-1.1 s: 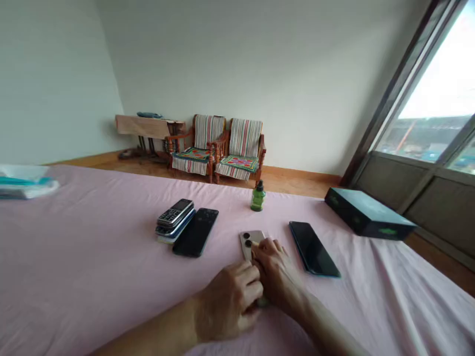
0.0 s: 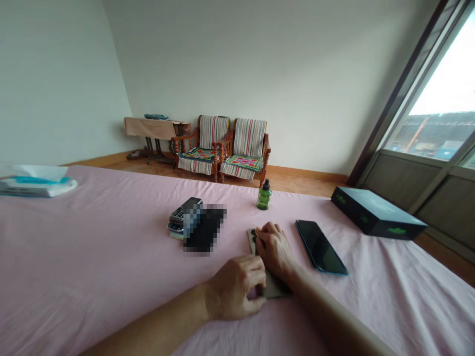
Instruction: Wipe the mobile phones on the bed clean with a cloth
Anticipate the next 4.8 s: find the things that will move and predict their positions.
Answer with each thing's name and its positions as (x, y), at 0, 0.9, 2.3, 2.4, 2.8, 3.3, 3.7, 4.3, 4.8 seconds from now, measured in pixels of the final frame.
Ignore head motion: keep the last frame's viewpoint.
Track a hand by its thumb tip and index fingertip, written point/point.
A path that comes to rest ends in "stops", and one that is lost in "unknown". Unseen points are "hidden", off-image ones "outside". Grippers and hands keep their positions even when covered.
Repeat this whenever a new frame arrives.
small yellow cloth: hidden hidden (263, 288) (261, 284) (262, 277) (270, 298) (276, 299) (271, 274) (261, 241)
left hand: (262, 302)/(263, 293) (262, 302)/(263, 295) (263, 295)/(256, 269) (263, 298)/(257, 266) (267, 304)/(260, 266) (267, 313)/(262, 269) (267, 313)/(261, 267) (261, 302)/(262, 268) (264, 301)/(263, 271)
right hand: (259, 238)/(256, 241) (256, 233)/(247, 233) (271, 293)/(260, 306) (269, 288)/(257, 296) (275, 286)/(255, 293) (274, 298)/(260, 312) (284, 299)/(271, 316) (281, 278)/(264, 281) (268, 245)/(257, 247)

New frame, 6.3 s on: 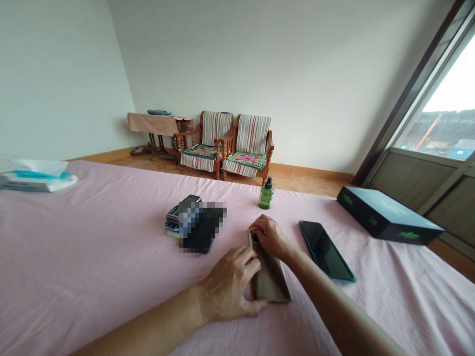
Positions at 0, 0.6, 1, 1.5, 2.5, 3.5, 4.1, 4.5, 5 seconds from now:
small yellow cloth: (254, 230) hidden hidden hidden hidden (259, 253) (260, 239) (257, 253) hidden
left hand: (266, 311)/(262, 279) (265, 310)/(260, 278) (264, 309)/(261, 278) (263, 309)/(262, 277) (264, 309)/(263, 278) (264, 309)/(265, 276) (265, 311)/(261, 278) (264, 315)/(256, 293) (265, 315)/(254, 294)
right hand: (259, 229)/(249, 232) (268, 232)/(262, 235) (275, 241)/(266, 240) (284, 267)/(269, 264) (281, 258)/(269, 261) (265, 258)/(253, 259) (267, 245)/(255, 247) (259, 255)/(251, 261) (260, 233)/(251, 239)

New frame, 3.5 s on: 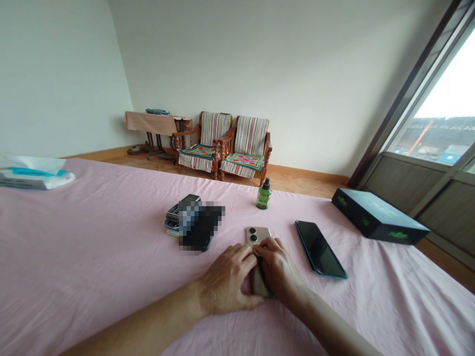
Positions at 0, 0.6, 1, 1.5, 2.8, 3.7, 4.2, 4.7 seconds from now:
small yellow cloth: (256, 251) (257, 238) (254, 251) hidden (253, 285) (284, 275) (284, 266) (287, 277)
left hand: (261, 305)/(262, 273) (261, 307)/(258, 275) (261, 310)/(254, 289) (261, 311)/(251, 290) (260, 306)/(260, 264) stops
right hand: (263, 256)/(251, 257) (264, 244)/(253, 246) (256, 253)/(249, 259) (258, 233)/(248, 238) (261, 297)/(248, 304) (294, 276)/(282, 280) (283, 263)/(279, 266) (274, 257)/(272, 259)

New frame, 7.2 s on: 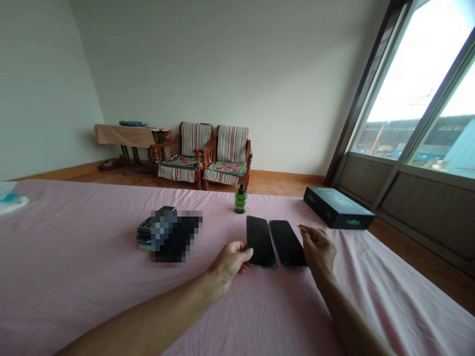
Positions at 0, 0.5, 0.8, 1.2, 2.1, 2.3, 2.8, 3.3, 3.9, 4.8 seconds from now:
gold-backed smartphone: (260, 241) (277, 239) (287, 238) (287, 239) (280, 235) stops
small yellow cloth: (304, 229) (302, 229) (299, 232) (299, 231) (271, 240) (271, 239) (270, 240) (271, 243) (269, 243) (265, 244)
black smartphone with smudged screen: (177, 237) (177, 237) (177, 237) (177, 237) (182, 238) (182, 238) (182, 236) (183, 231) (209, 241) (216, 263)
right hand: (303, 229)/(299, 226) (305, 229)/(300, 227) (301, 233)/(296, 231) (301, 231)/(296, 230) (276, 245)/(269, 240) (276, 244)/(269, 240) (275, 245)/(268, 241) (274, 246)/(267, 243) (274, 247)/(266, 244) (271, 249)/(262, 246)

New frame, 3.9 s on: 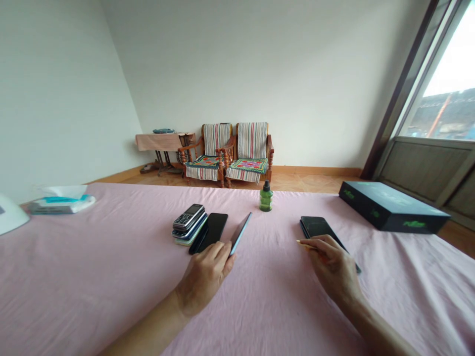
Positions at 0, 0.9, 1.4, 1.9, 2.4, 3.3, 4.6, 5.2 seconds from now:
small yellow cloth: (303, 243) (298, 244) (283, 253) (259, 256) (253, 235) (249, 233) hidden (273, 235)
black smartphone with smudged screen: (238, 237) (246, 260) (258, 266) stops
left hand: (235, 256)/(236, 249) (249, 276)/(241, 244) (253, 300)/(252, 270) (253, 305)/(254, 272) (254, 307)/(253, 272) (256, 308)/(253, 274) (255, 308)/(252, 282) (256, 307)/(253, 279)
right hand: (309, 247)/(299, 244) (306, 250)/(295, 246) (292, 259)/(277, 253) (268, 261)/(255, 267) (262, 240)/(248, 240) (257, 238)/(246, 242) (259, 238)/(254, 244) (277, 236)/(270, 243)

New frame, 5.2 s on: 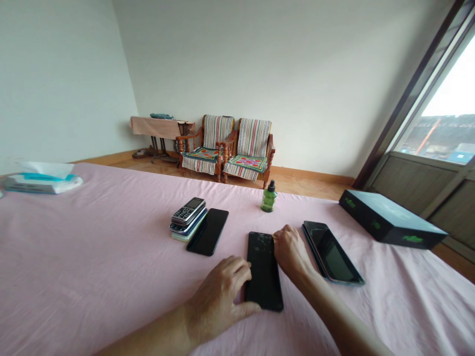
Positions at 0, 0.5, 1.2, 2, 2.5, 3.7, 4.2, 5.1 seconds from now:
small yellow cloth: (275, 237) (271, 238) (274, 268) (274, 273) (266, 236) (266, 285) (267, 279) (256, 250)
right hand: (280, 239)/(271, 245) (278, 243)/(269, 246) (284, 279)/(269, 276) (285, 286)/(268, 278) (275, 240)/(261, 236) (283, 292)/(267, 301) (278, 284)/(263, 287) (267, 257)/(249, 253)

